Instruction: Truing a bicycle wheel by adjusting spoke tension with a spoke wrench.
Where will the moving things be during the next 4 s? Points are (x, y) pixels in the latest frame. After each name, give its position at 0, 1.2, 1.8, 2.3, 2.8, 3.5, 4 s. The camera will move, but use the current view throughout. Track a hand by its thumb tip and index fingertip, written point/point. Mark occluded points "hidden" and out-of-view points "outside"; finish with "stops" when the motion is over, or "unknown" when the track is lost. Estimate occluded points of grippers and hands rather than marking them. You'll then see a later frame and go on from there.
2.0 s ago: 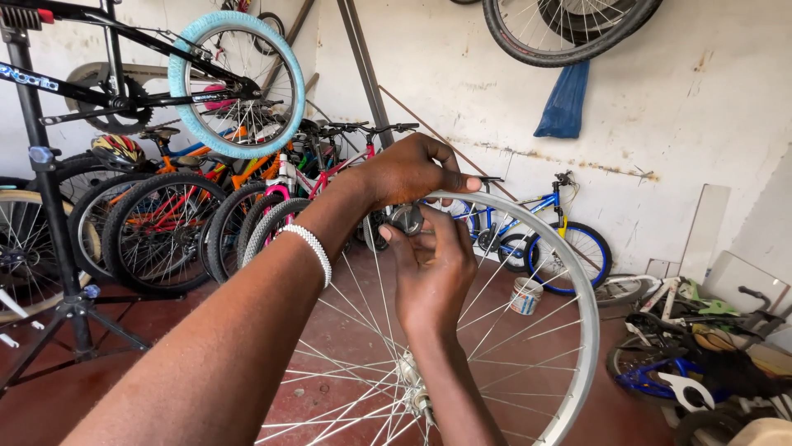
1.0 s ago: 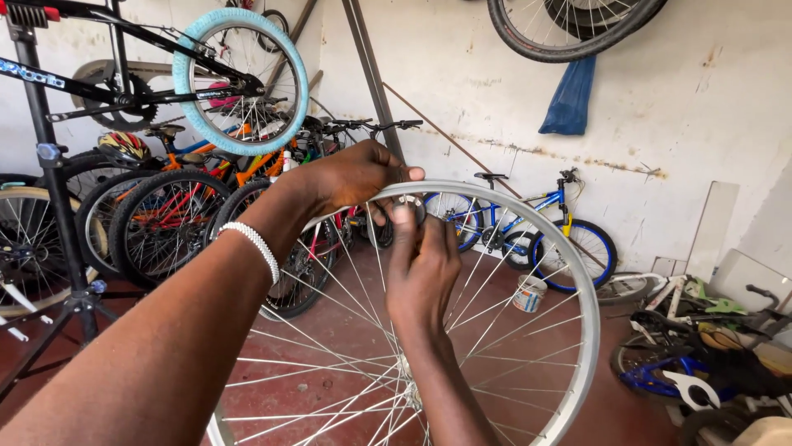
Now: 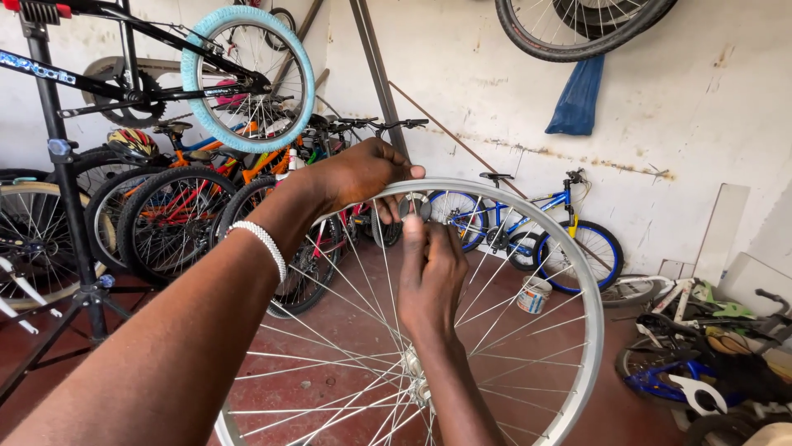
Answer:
right hand: (413, 216)/(412, 238) (397, 216)/(408, 243) (430, 209)/(394, 252) (401, 220)/(401, 243) (429, 212)/(397, 249) (424, 210)/(399, 253) (412, 219)/(409, 239)

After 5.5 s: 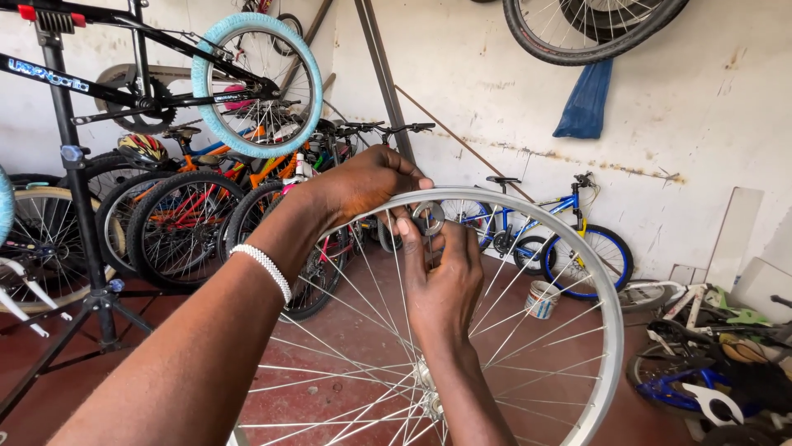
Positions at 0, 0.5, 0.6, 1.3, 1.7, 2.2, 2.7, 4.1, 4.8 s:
silver spoked bicycle wheel without tire: (426, 374) (424, 377) (425, 376) (426, 378) (427, 381) (430, 380) (429, 380) (426, 381) (445, 387)
round metal spoke wrench: (428, 218) (427, 217) (429, 216) (428, 218) (430, 215) (433, 216) (451, 227) (395, 232) (477, 221)
left hand: (427, 185)/(431, 199) (430, 187)/(436, 199) (430, 187)/(437, 199) (430, 184)/(438, 195) (439, 185)/(446, 201) (435, 186)/(438, 199) (429, 191)/(437, 185) (421, 170)/(425, 174) (508, 181)/(483, 209)
right hand: (401, 227)/(432, 241) (425, 220)/(430, 243) (430, 224)/(430, 230) (437, 217)/(425, 239) (416, 233)/(444, 229) (425, 227)/(439, 229) (446, 233)/(448, 248) (380, 240)/(389, 256) (478, 228)/(490, 234)

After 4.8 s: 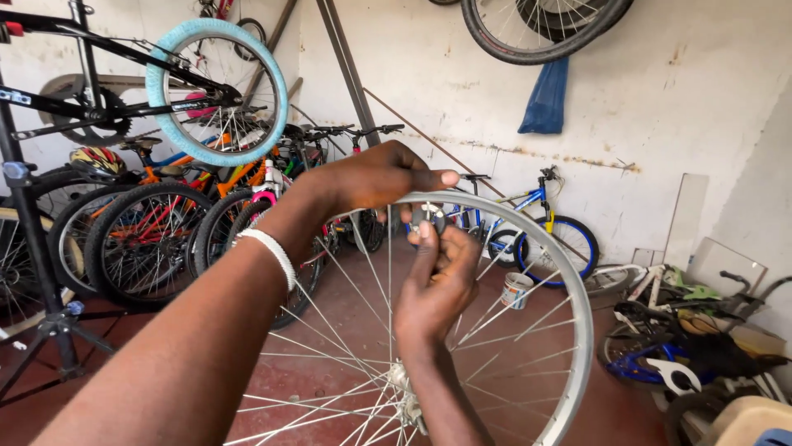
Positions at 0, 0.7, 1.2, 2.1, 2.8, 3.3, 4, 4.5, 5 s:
round metal spoke wrench: (428, 218) (421, 223) (416, 222) (418, 225) (415, 219) stops
left hand: (453, 179)/(434, 206) (440, 187)/(431, 205) (433, 183)/(419, 200) (434, 203)/(423, 207) (432, 188)/(420, 200) (433, 192)/(422, 204) (437, 195)/(433, 207) (439, 191)/(419, 209) (434, 192)/(419, 204)
right hand: (429, 225)/(441, 230) (433, 232)/(411, 249) (421, 231)/(421, 238) (413, 229)/(417, 237) (429, 228)/(402, 252) (419, 227)/(412, 248) (424, 232)/(393, 263) (414, 226)/(429, 223) (423, 224)/(445, 221)

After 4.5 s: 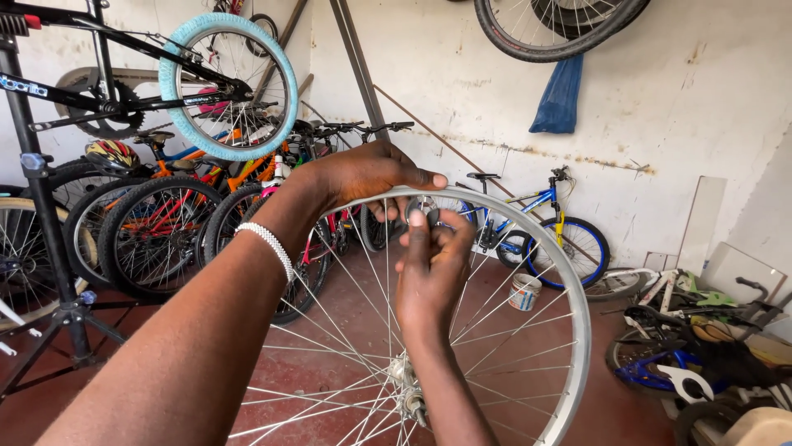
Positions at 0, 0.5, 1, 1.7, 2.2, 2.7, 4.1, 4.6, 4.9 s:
round metal spoke wrench: (422, 212) (419, 213) (419, 213) (418, 214) (422, 213) (419, 214) (465, 235) (464, 238) (447, 232)
left hand: (447, 183)/(426, 202) (442, 184)/(426, 196) (438, 184)/(423, 188) (440, 181)/(425, 190) (440, 178)/(428, 187) (435, 180)/(423, 188) (452, 201)/(462, 191) (468, 231)/(487, 207) (451, 226)/(459, 217)
right hand: (421, 219)/(436, 217) (430, 218)/(453, 215) (394, 223)/(446, 216) (438, 214)/(413, 221) (441, 219)/(440, 216) (398, 219)/(440, 217) (477, 247)/(467, 238) (472, 247)/(471, 234) (453, 235)/(451, 227)

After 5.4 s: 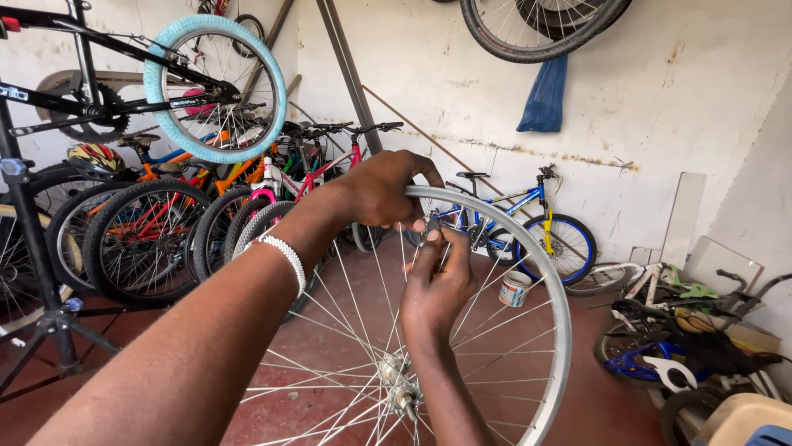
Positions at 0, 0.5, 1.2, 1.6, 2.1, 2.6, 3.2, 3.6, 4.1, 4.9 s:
round metal spoke wrench: (429, 230) (422, 230) (425, 216) (432, 218) (428, 216) (426, 216) (423, 216) (425, 215) stops
left hand: (416, 228)/(432, 194) (433, 216)/(433, 188) (425, 184)/(438, 186) (447, 185)/(444, 188) stops
right hand: (436, 235)/(431, 229) (406, 232)/(427, 227) (424, 222)/(432, 205) (443, 224)/(415, 235) (410, 229)/(415, 246) (436, 228)/(406, 249) (435, 229)/(409, 251) (434, 226)/(407, 251) (439, 227)/(403, 254) (440, 231)/(405, 260)

